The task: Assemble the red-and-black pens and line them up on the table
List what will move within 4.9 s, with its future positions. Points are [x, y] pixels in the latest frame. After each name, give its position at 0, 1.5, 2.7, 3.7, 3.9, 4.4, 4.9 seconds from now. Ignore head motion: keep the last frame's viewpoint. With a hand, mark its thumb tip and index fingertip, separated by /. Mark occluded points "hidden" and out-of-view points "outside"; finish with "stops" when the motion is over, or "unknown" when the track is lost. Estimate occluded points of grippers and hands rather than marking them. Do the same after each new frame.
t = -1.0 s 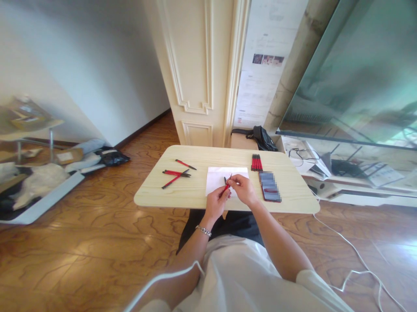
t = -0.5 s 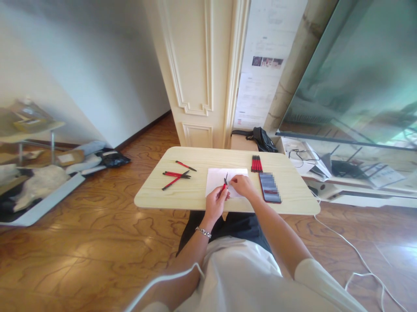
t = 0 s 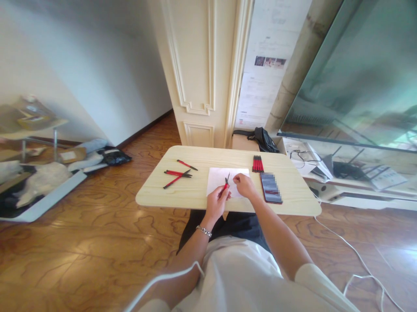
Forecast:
red-and-black pen: [223, 188] [224, 189] [224, 189] [225, 189] [225, 189] [227, 187] [232, 192]
black pen grip tip: [229, 176] [228, 177] [235, 166] [233, 169] [232, 171] [231, 178] [234, 183]
left hand: [229, 190]/[230, 187] [229, 191]/[231, 188] [228, 190]/[231, 188] [229, 190]/[231, 189] [229, 190]/[231, 189] [230, 191]/[233, 190] [234, 194]/[238, 198]
right hand: [235, 181]/[233, 180] [229, 179]/[228, 181] [238, 161]/[240, 158] [236, 163]/[238, 159] [234, 167]/[234, 163] [232, 178]/[232, 173] [236, 181]/[234, 179]

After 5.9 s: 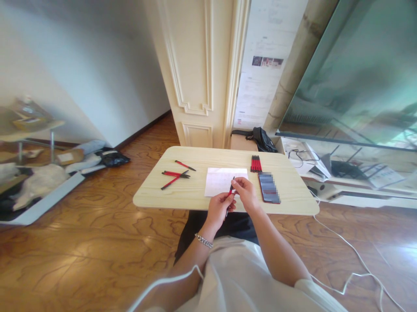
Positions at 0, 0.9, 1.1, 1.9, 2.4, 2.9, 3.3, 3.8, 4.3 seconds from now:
red-and-black pen: [230, 192] [231, 192] [230, 194] [229, 193] [223, 187] [257, 186] [257, 187] [258, 186] [251, 181]
left hand: [233, 195]/[236, 197] [234, 196]/[237, 197] [234, 196]/[237, 198] [232, 195]/[234, 195] [227, 187]/[232, 186] [215, 187]/[215, 184] [216, 188]/[218, 186] [222, 192]/[222, 188] [223, 192]/[222, 188]
right hand: [234, 181]/[233, 182] [236, 180]/[231, 179] [234, 181]/[232, 183] [233, 182]/[233, 184] [237, 188]/[235, 190] [272, 171]/[263, 176] [269, 172]/[262, 178] [266, 168]/[260, 175] [247, 178]/[248, 182]

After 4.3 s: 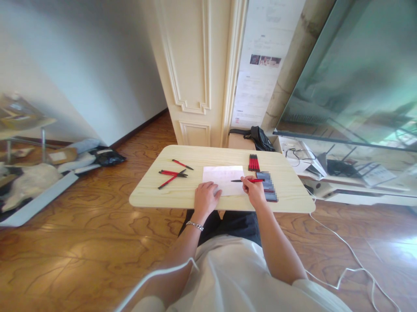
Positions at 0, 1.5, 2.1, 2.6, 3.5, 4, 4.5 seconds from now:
red-and-black pen: [249, 180] [252, 180] [253, 179] [251, 180] [224, 183] [237, 179] [266, 163]
left hand: [221, 191]/[220, 187] [220, 191]/[219, 187] [220, 191]/[219, 187] [220, 191]/[219, 187] [221, 181]/[221, 182] [230, 185]/[227, 184] [216, 184]/[214, 184]
right hand: [245, 177]/[245, 181] [249, 174]/[244, 179] [265, 168]/[250, 174] [264, 168]/[253, 173] [234, 185]/[234, 191] [240, 186]/[238, 185] [266, 163]/[266, 163]

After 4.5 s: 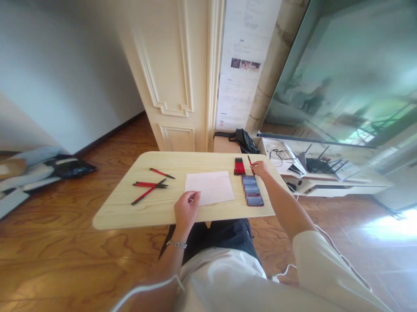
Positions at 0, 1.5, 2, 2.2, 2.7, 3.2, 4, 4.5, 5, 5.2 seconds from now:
red-and-black pen: [151, 185] [151, 185] [151, 185] [151, 185] [148, 188] [148, 188] [212, 195] stops
left hand: [199, 195]/[197, 194] [199, 195]/[198, 195] [176, 197]/[178, 194] [150, 198]/[152, 195] [144, 190]/[150, 188] [149, 189]/[150, 189] [210, 196]/[213, 196] [207, 203]/[209, 201] [205, 197]/[205, 196] [206, 199]/[206, 197]
right hand: [252, 167]/[252, 166] [245, 166]/[247, 168] [218, 191]/[218, 192] [220, 191]/[220, 191] [222, 191]/[221, 192] [223, 191]/[222, 191] [213, 198]/[210, 197] [213, 196]/[213, 193] [223, 188]/[222, 189] [225, 189]/[223, 190]

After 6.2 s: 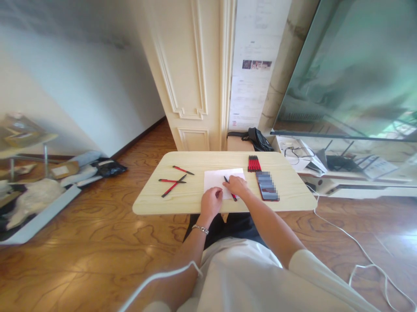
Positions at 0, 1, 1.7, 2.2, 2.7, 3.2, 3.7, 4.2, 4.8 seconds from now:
red-and-black pen: [230, 188] [228, 194] [231, 199] [231, 199] [230, 197] [230, 196] [229, 200] [218, 205] [218, 205]
black pen grip tip: hidden [229, 186] [231, 188] [231, 188] [231, 187] [232, 186] [232, 184] [221, 185] [219, 185]
left hand: [222, 192]/[223, 191] [232, 194]/[234, 202] [233, 195]/[236, 202] [234, 196]/[236, 197] [233, 196]/[235, 197] [234, 197]/[235, 196] [232, 197]/[233, 195] [220, 199]/[221, 196] [220, 198]/[221, 195]
right hand: [225, 183]/[231, 182] [231, 180]/[228, 187] [233, 182]/[228, 184] [233, 182]/[231, 183] [233, 182]/[230, 184] [231, 185]/[231, 186] [233, 181]/[231, 180] [220, 181]/[222, 180] [222, 180]/[221, 186]

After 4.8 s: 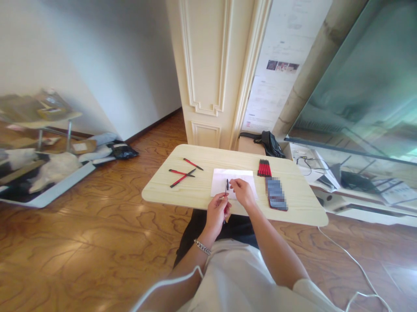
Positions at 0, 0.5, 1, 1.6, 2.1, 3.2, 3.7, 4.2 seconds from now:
red-and-black pen: [225, 205] [230, 204] [229, 204] [233, 203] [230, 206] [235, 213] [235, 216] [233, 216]
thin pen ink refill: [226, 192] [233, 189] [231, 189] [239, 189] [235, 186] stops
left hand: [228, 198]/[229, 195] [234, 200]/[234, 198] [232, 200]/[233, 198] [236, 202]/[237, 200] stops
right hand: [232, 180]/[229, 186] [237, 179]/[235, 181] [233, 184]/[234, 185] [239, 188]/[237, 192] [234, 183]/[235, 185] [239, 200]/[233, 204] [243, 189]/[241, 187] [240, 186]/[236, 183]

